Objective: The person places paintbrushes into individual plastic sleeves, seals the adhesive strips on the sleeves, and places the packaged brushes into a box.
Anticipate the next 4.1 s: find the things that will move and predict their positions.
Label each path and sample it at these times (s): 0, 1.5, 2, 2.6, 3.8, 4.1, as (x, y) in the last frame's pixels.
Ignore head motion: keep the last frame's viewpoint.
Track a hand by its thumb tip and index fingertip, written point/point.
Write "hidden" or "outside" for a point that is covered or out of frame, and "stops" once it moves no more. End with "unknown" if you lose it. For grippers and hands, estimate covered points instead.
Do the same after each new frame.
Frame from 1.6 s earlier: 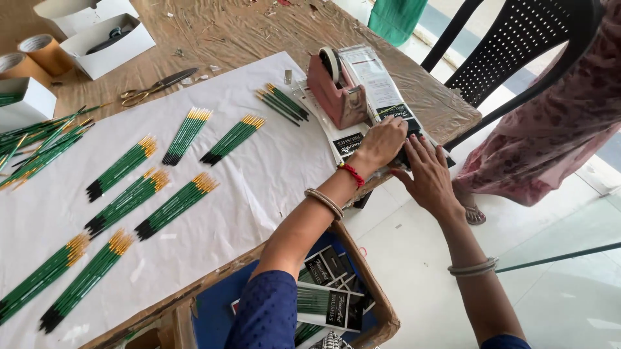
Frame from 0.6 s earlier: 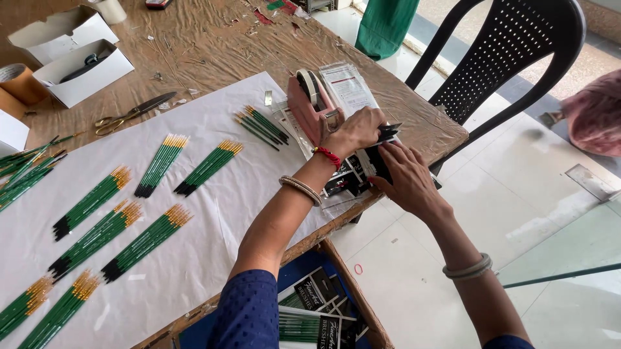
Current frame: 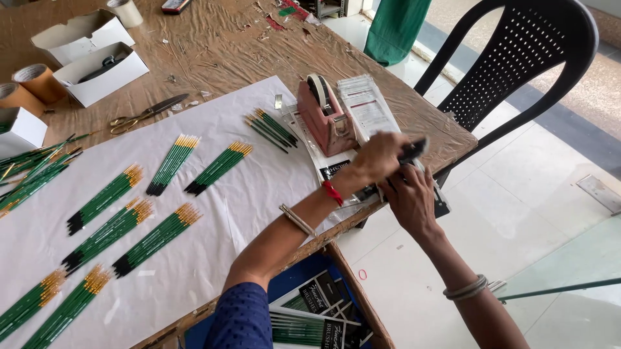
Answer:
printed plastic brush sleeve: hidden (387, 152) (387, 153) (379, 138) (262, 292) outside
stack of printed plastic sleeves: (376, 121) (377, 138) (377, 138) (374, 135) (379, 159) (379, 159)
left hand: (404, 153)/(408, 148) (400, 185)/(392, 172) (404, 186)/(402, 176) (396, 159)/(421, 130) outside/(244, 339) (232, 347)/(220, 317)
right hand: (382, 185)/(386, 174) (417, 192)/(425, 178) (416, 177)/(421, 184) (383, 188)/(378, 179) (287, 304)/(282, 282) (251, 332)/(245, 312)

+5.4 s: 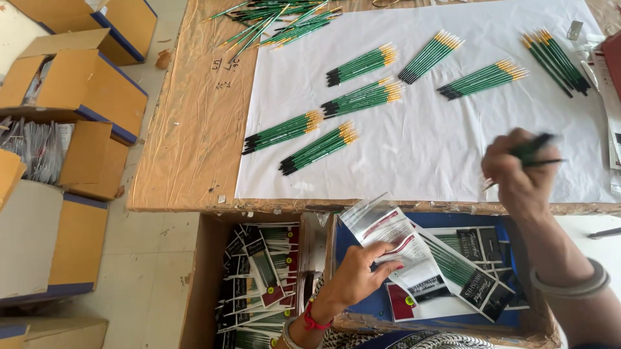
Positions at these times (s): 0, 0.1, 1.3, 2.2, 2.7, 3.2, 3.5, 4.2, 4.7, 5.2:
bundle of green paintbrushes: (522, 158) (522, 178) hidden hidden hidden hidden hidden hidden hidden hidden
printed plastic brush sleeve: (403, 252) (404, 244) (434, 239) (417, 228) (421, 224) (449, 271) (462, 278) (447, 278) (458, 252) (458, 252)
printed plastic brush sleeve: hidden hidden hidden hidden hidden (421, 225) (431, 241) (385, 217) (400, 266) (391, 279)
left hand: (403, 266)/(399, 253) (413, 267)/(410, 245) (432, 240)/(424, 221) (422, 237)/(425, 221) (418, 242)/(426, 224) (420, 253)/(427, 244) (409, 270)/(428, 269) (398, 231)/(388, 198) (399, 257)/(394, 230) (378, 272)/(378, 263)
right hand: (469, 157)/(478, 162) (525, 178)/(514, 195) (430, 272)/(426, 250) (430, 236)/(426, 217) (565, 229)/(553, 213) (478, 246)/(477, 245) (505, 274)/(497, 276) (443, 302)/(429, 247) (409, 217)/(404, 223) (329, 171)/(317, 154)

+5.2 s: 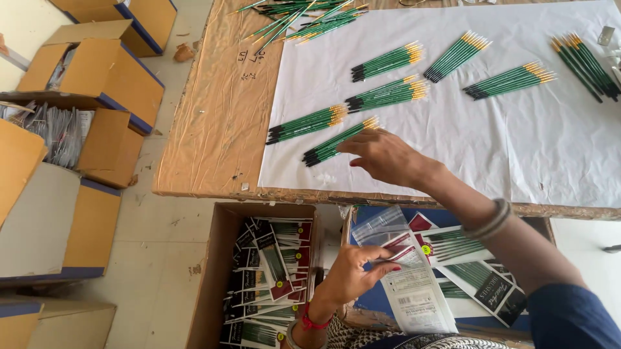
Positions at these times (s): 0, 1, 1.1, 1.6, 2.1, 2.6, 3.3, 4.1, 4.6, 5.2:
bundle of green paintbrushes: (336, 144) (584, 198) (583, 224) (513, 234) hidden hidden hidden hidden hidden hidden
printed plastic brush sleeve: (409, 279) (439, 258) (432, 265) (423, 241) (433, 228) (407, 259) (426, 226) (427, 223) (432, 227) (446, 237)
left hand: (397, 271)/(397, 262) (430, 242)/(432, 214) (434, 238)/(444, 213) (446, 235)/(440, 229) (461, 244)/(454, 233) (426, 224)/(434, 218) (446, 253)/(454, 238) (448, 249)/(460, 229) (438, 244)/(452, 227) (437, 241)/(442, 232)
right hand: (351, 166)/(340, 148) (577, 190)/(535, 213) (574, 222)/(516, 233) (507, 179)/(484, 202) (442, 263)/(438, 238) (424, 266)/(418, 271) (468, 243)/(468, 229) (451, 246)/(465, 236) (620, 208)/outside (490, 246)/(494, 248)

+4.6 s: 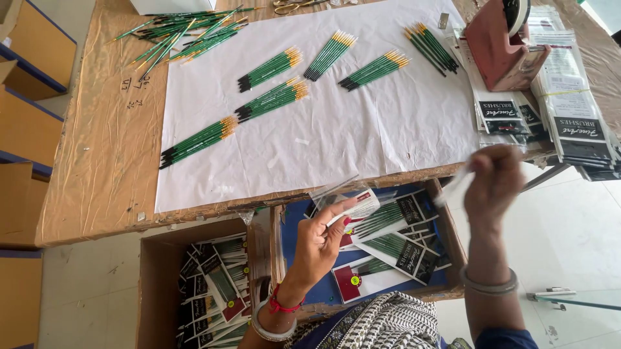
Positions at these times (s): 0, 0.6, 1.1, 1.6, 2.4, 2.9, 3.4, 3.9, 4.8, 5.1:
bundle of green paintbrushes: (199, 142) (199, 142) (199, 142) (199, 142) (199, 142) (217, 166) (406, 141) (383, 189) hidden hidden
printed plastic brush sleeve: (353, 206) (369, 212) (371, 220) (372, 216) (368, 210) stops
printed plastic brush sleeve: hidden (331, 198) (345, 196) (313, 197) (304, 226) (294, 229) (334, 208) (343, 202) (387, 222) (374, 217)
left hand: (347, 219)/(354, 200) (345, 216)/(347, 207) (337, 231)/(346, 226) (326, 206)/(319, 204) (315, 255)/(310, 249) (313, 259)/(309, 253) (347, 232)/(348, 211) (356, 211)/(350, 200) (386, 235)/(348, 162) (373, 224)/(375, 214)
right hand: (477, 151)/(481, 159) (393, 209)/(396, 210) (413, 225)/(403, 222) (375, 229)/(367, 215) (248, 166)/(246, 155) (222, 165)/(220, 162) (402, 135)/(400, 159) (337, 186)/(350, 181) (376, 247)/(370, 237) (373, 240)/(369, 236)

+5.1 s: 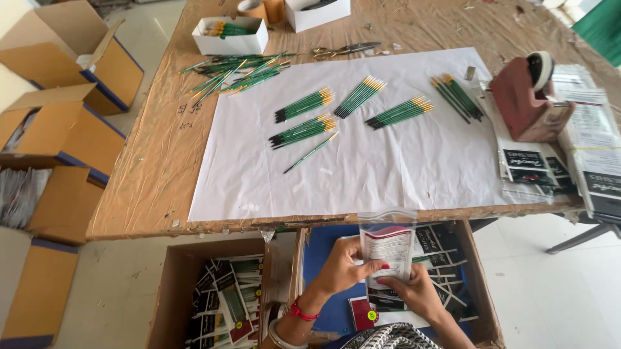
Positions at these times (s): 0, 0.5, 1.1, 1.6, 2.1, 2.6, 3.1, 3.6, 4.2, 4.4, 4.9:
printed plastic brush sleeve: (387, 257) (377, 283) (393, 266) (393, 262) (374, 277) (364, 271) (380, 283) (385, 285) stops
printed plastic brush sleeve: hidden hidden hidden hidden hidden hidden outside outside (584, 130) outside (565, 125)
left hand: (383, 264)/(386, 254) (373, 240)/(378, 236) (385, 255)/(389, 245) (371, 250)/(378, 237) (358, 253)/(364, 245) (355, 248)/(357, 243) (462, 218)/(478, 209) (600, 209)/(596, 200) outside outside (535, 136)/(571, 110)
right hand: (384, 280)/(380, 276) (394, 265)/(395, 256) (390, 245)/(389, 234) (416, 257)/(416, 233) (404, 258)/(400, 256) (409, 251)/(403, 253) (427, 319)/(414, 287) (618, 291)/outside (552, 200)/(554, 199) (530, 182)/(528, 176) (496, 271)/(471, 243)

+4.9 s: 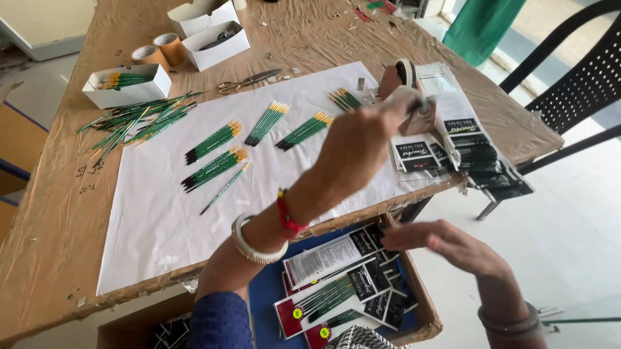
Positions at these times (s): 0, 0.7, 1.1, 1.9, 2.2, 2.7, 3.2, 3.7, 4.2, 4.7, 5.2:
bundle of green paintbrushes: (213, 169) (213, 169) (213, 169) (216, 175) (223, 183) (311, 191) (214, 253) hidden hidden hidden hidden
printed plastic brush sleeve: (408, 109) (264, 279) (251, 287) (222, 273) (230, 274) (238, 264) (225, 265) (243, 267) (281, 290) (246, 244) (252, 254)
left hand: (391, 122)/(409, 95) (277, 254)/(260, 224) (281, 288)/(269, 258) (240, 266)/(243, 253) (242, 261)/(246, 250) (257, 263)/(254, 239) (254, 264)/(237, 263) (243, 264)/(233, 255) (267, 245)/(278, 234) (281, 260)/(279, 240) (277, 272)/(280, 252)
right hand: (404, 249)/(383, 230) (288, 277)/(289, 240) (284, 238)/(289, 252) (220, 185)/(210, 169) (226, 186)/(229, 180) (301, 189)/(299, 215) (215, 191)/(220, 209) (284, 284)/(281, 261) (315, 272)/(310, 278) (283, 259)/(275, 240) (406, 230)/(399, 218)

